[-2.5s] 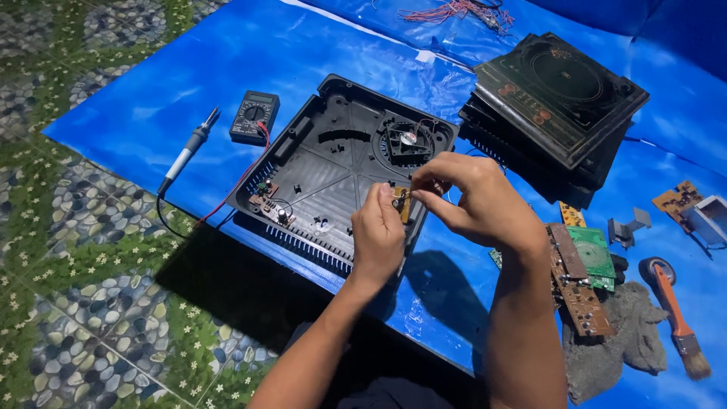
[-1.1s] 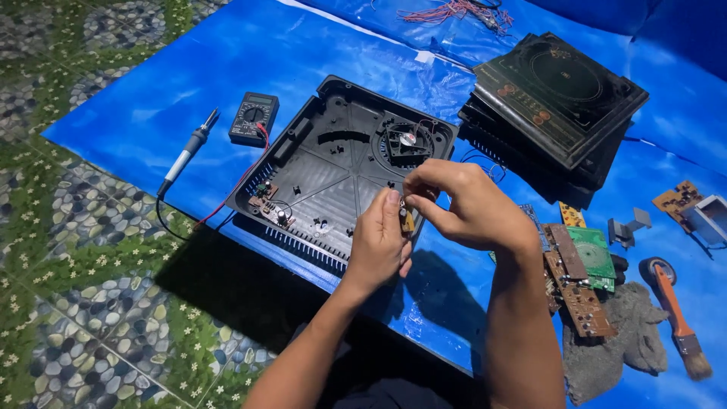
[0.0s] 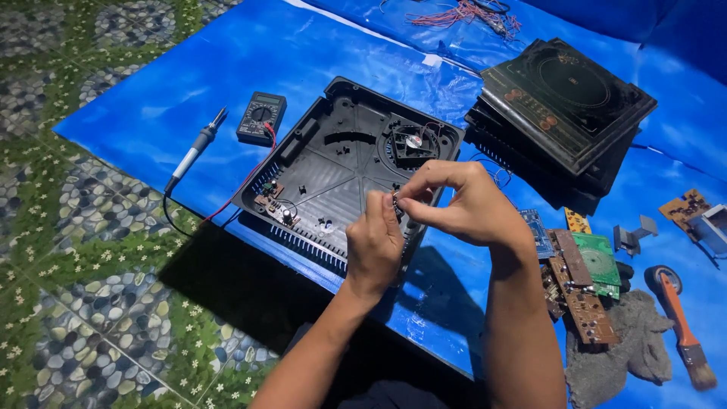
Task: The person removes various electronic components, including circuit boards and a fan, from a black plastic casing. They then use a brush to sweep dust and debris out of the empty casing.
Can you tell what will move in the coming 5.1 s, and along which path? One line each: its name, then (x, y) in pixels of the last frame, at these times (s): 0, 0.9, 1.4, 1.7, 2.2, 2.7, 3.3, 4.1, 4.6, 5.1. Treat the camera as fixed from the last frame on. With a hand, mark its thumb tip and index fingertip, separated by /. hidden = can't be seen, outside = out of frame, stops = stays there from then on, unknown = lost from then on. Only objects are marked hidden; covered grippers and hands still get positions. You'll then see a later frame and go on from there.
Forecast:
small yellow circuit board: (396, 206) (382, 195) (373, 194) (373, 196) (371, 190) (365, 191) (377, 198) (359, 188) stops
left hand: (391, 196)/(397, 208) (379, 192)/(383, 205) (365, 182)/(371, 197) (367, 185)/(374, 199) (369, 185)/(373, 197) (353, 181)/(365, 197) (369, 187)/(377, 204) (352, 180)/(362, 195) (345, 180)/(357, 195) (340, 180)/(356, 195)
right hand: (407, 205)/(400, 203) (384, 196)/(391, 201) (380, 194)/(377, 197) (380, 197)/(378, 193) (374, 192)/(379, 194) (371, 192)/(370, 195) (381, 202)/(384, 200) (361, 190)/(359, 192) (358, 188)/(358, 188) (359, 181)/(354, 176)

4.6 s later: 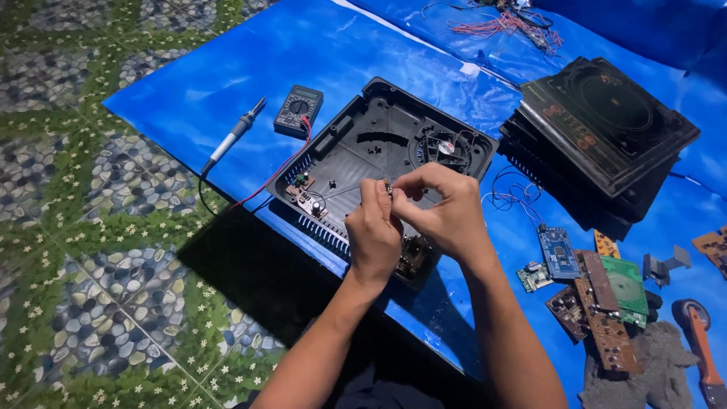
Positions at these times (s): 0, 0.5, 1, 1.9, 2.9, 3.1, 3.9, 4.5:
small yellow circuit board: (390, 191) (392, 193) (390, 192) (388, 190) (391, 199) (387, 202) (383, 204) (379, 206)
left hand: (384, 182)/(393, 198) (380, 181)/(392, 198) (383, 187)/(394, 201) (374, 181)/(389, 200) (374, 188)/(387, 208) (374, 189)/(386, 210) (374, 191)/(384, 210) (367, 192)/(378, 209)
right hand: (395, 192)/(395, 191) (395, 185)/(391, 179) (383, 197)/(383, 185) (399, 175)/(387, 179) (406, 170)/(406, 163) (418, 163)/(415, 154) (390, 202)/(388, 196) (389, 211)/(383, 199)

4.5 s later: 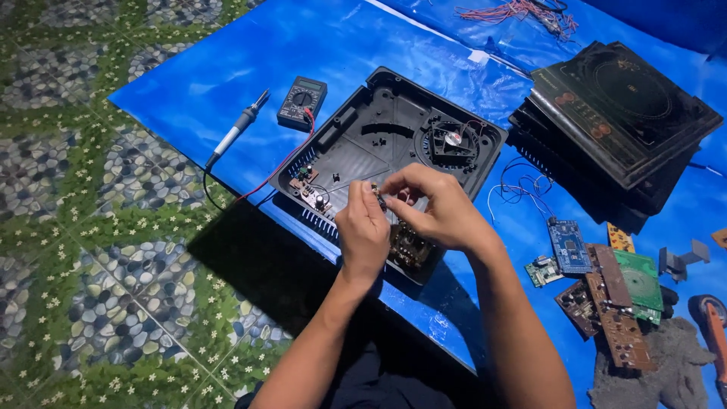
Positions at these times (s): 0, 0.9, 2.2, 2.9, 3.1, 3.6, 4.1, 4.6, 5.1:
small yellow circuit board: (379, 198) (385, 201) (373, 198) (459, 226) (480, 225) (488, 227) (500, 218) (624, 259) hidden
left hand: (367, 184)/(379, 201) (371, 187)/(389, 201) (363, 185)/(371, 205) (449, 207)/(451, 233) (474, 203)/(472, 230) (483, 207)/(484, 227) (467, 206)/(474, 233) (372, 208)/(373, 226) (288, 177)/(280, 180)
right hand: (390, 203)/(384, 190) (393, 193)/(373, 178) (538, 157)/(539, 147) (489, 242)/(470, 203) (487, 238)/(484, 220) (504, 239)/(497, 221) (514, 225)/(508, 214) (643, 258)/(649, 255) (517, 205)/(513, 187)

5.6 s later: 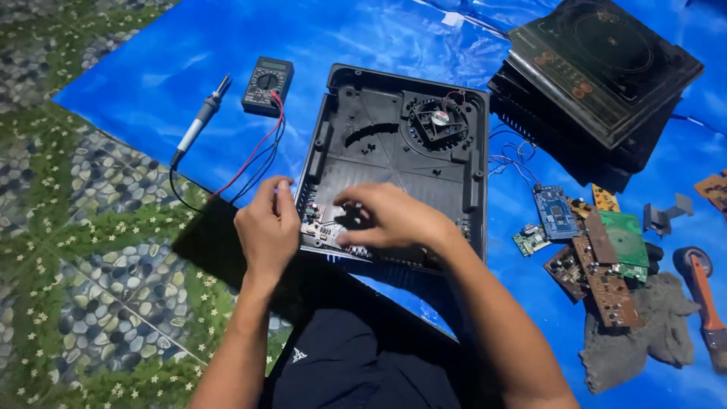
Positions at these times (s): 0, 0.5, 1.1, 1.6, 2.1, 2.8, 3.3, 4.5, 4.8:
brown circuit board with black capacitor: (329, 233) (328, 230) (397, 177) (437, 140) (573, 187) hidden hidden hidden hidden
small brown circuit board with green component: (314, 212) (314, 212) (396, 208) (433, 223) (472, 239) (487, 220) (498, 207) (488, 198) (472, 189)
short thin black wire: (331, 218) (331, 218) (402, 194) (427, 216) (452, 239) (481, 199) (476, 184) (463, 173) (463, 185)
left hand: (282, 187)/(292, 186) (279, 186)/(290, 187) (309, 180)/(307, 171) (454, 221)/(455, 213) (453, 242)/(465, 235) (495, 197)/(505, 202) (464, 181)/(481, 192) (451, 174)/(471, 184) (457, 187)/(478, 193)
right hand: (341, 240)/(338, 205) (350, 236)/(351, 231) (420, 177)/(409, 170) (459, 144)/(450, 135) (591, 187)/(588, 180) (528, 237)/(510, 176) (499, 198)/(492, 196) (496, 205)/(478, 183) (479, 190)/(463, 172)

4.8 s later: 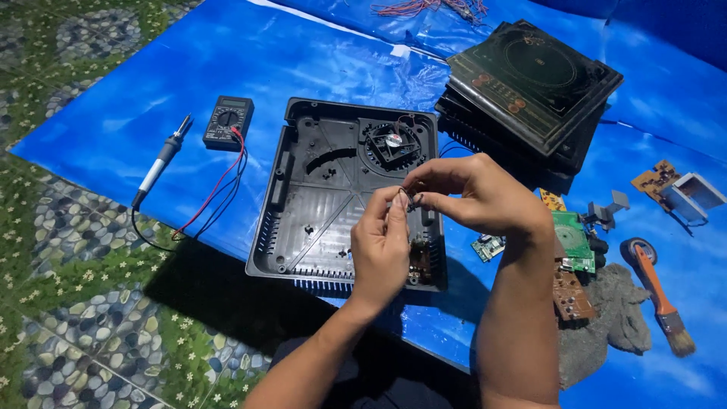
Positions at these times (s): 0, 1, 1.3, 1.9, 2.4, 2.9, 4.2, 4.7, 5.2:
small brown circuit board with green component: (410, 199) (374, 183) (374, 198) (363, 201) (363, 207) (360, 207) (324, 207) (316, 219) (355, 230)
short thin black wire: (403, 195) (355, 181) (362, 180) (349, 180) (362, 173) (374, 167) (360, 154) (453, 165) hidden
left hand: (398, 198)/(418, 202) (342, 182)/(368, 181) (345, 183)/(366, 184) (341, 192)/(359, 194) (348, 198)/(363, 194) (333, 196)/(371, 227) (286, 188)/(345, 215) (279, 198)/(339, 223) (324, 208)/(378, 240)
right hand: (419, 199)/(403, 184) (390, 185)/(374, 176) (389, 191)/(367, 161) (377, 185)/(358, 172) (368, 204)/(356, 194) (365, 191)/(360, 185) (356, 168)/(349, 180) (461, 166)/(460, 166) (457, 172)/(456, 141)

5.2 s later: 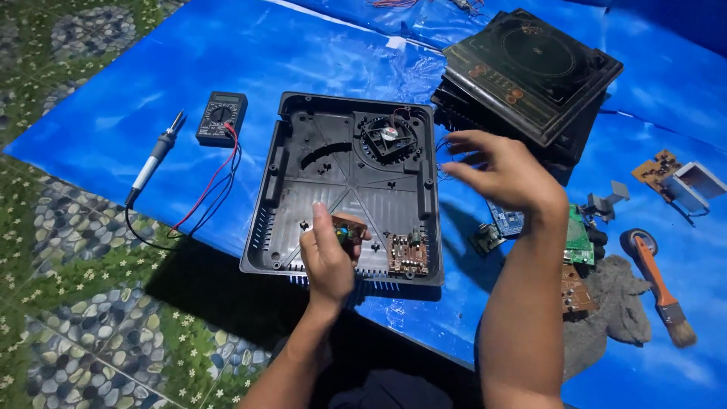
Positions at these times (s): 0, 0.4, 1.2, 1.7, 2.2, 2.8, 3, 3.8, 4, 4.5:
black plastic casing: (346, 186) (346, 186) (349, 188) (349, 182) (349, 185) (349, 185) (352, 185) (359, 181) (355, 186) (418, 218)
small brown circuit board with green component: (348, 229) (388, 227) hidden hidden hidden hidden hidden hidden hidden hidden
square brown circuit board with many components: (408, 254) (408, 254) (408, 254) (400, 251) (552, 226) (535, 202) stops
black cooling fan: (389, 135) (389, 135) (389, 135) (389, 135) (389, 135) (389, 135) (392, 135) (607, 211) stops
left hand: (315, 208)/(371, 239) (363, 207)/(392, 255) (275, 215)/(256, 201) (268, 214)/(269, 212) (264, 220)/(257, 206) (267, 215)/(267, 207) (272, 212)/(272, 209) (276, 218)/(261, 197) (266, 225)/(263, 203) (322, 235)/(320, 214)
right hand: (450, 169)/(449, 137) (409, 225)/(396, 205) (407, 230)/(412, 207) (405, 247)/(406, 227) (572, 224)/(588, 213) (401, 183)/(421, 149) (383, 158)/(418, 126) (612, 254)/(659, 242) (661, 333)/(713, 334) (650, 365)/(680, 357)

